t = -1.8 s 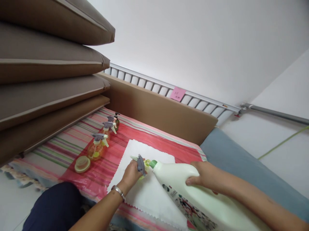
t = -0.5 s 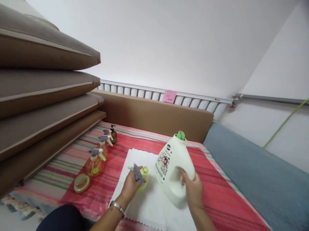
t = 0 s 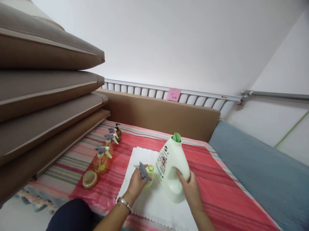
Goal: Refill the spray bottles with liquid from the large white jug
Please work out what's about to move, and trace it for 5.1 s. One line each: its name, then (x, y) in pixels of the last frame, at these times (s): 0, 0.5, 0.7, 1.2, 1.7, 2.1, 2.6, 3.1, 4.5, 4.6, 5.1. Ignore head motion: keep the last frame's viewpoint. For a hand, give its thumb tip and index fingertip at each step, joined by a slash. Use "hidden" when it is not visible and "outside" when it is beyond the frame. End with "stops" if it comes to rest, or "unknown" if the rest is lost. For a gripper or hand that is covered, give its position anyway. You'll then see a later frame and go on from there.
grey trigger spray head: (143, 171) (143, 171) (143, 170) (160, 164) (167, 158) (161, 157) (150, 159) stops
right hand: (180, 171)/(185, 170) (147, 177)/(147, 172) (146, 176)/(144, 176) (162, 170)/(163, 170) (170, 163)/(171, 160) (164, 162)/(164, 160) (152, 162)/(153, 164) (151, 167)/(152, 166) (148, 169)/(150, 162) stops

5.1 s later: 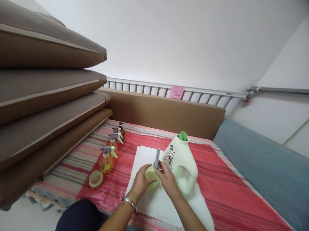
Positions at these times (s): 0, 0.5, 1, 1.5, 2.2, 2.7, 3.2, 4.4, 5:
yellow translucent spray bottle: (152, 176) (152, 177) (152, 177) (150, 175) (148, 180) (154, 205) (157, 212) (156, 198) (158, 199)
grey trigger spray head: (157, 160) (159, 162) (158, 161) (149, 156) (146, 150) (147, 158) (142, 163) (149, 153) (149, 154)
left hand: (154, 180)/(152, 165) (155, 180)/(153, 165) (156, 169)/(154, 159) (153, 162)/(152, 159) (144, 157)/(145, 153) (149, 171)/(148, 157) (146, 171)/(150, 168) (148, 176)/(144, 160) (150, 178)/(147, 161)
right hand: (156, 169)/(156, 161) (156, 169)/(157, 165) (156, 168)/(156, 163) (146, 184)/(155, 167) (145, 195)/(150, 165) (149, 226)/(148, 173) outside/(150, 173) (151, 219)/(155, 169) (153, 217)/(159, 171)

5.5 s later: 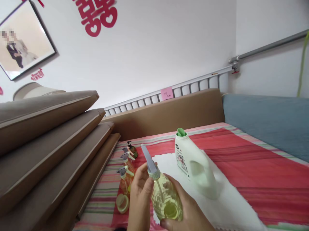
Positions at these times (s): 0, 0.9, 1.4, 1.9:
grey trigger spray head: (150, 161) (145, 161) (146, 166) (171, 156)
left hand: (152, 174)/(150, 165) (154, 177)/(151, 167) (154, 182)/(153, 174) (150, 184)/(171, 182)
right hand: (169, 220)/(162, 175) (169, 219)/(162, 175) (168, 224)/(159, 181) (175, 220)/(166, 178)

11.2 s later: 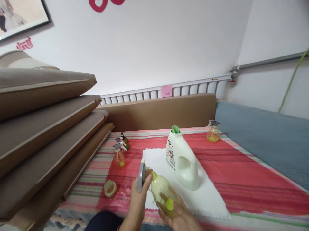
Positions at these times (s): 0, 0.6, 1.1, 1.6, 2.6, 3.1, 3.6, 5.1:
large white jug with green spout: (182, 159) (182, 159) (182, 159) (182, 159) (182, 159) (182, 159) (179, 159) (210, 191)
yellow translucent spray bottle: (164, 194) (166, 191) (167, 189) (167, 186) (165, 185) (164, 182) (165, 183) (167, 183)
grey trigger spray head: (142, 176) (156, 179) (159, 182) (147, 168) (151, 169) stops
left hand: (152, 174)/(151, 170) (165, 181)/(161, 175) (166, 185)/(164, 176) (149, 172)/(146, 168) (149, 176)/(151, 166) (168, 185)/(163, 173) (169, 190)/(163, 174) (174, 193)/(163, 175)

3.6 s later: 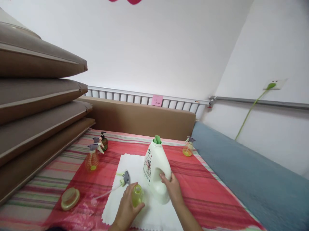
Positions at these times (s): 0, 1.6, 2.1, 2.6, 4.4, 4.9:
large white jug with green spout: (156, 170) (181, 208) (181, 206) (181, 202) hidden (184, 202)
left hand: (140, 203)/(137, 185) (144, 207)/(137, 186) stops
right hand: (162, 171)/(162, 173) (182, 200)/(184, 201) unknown

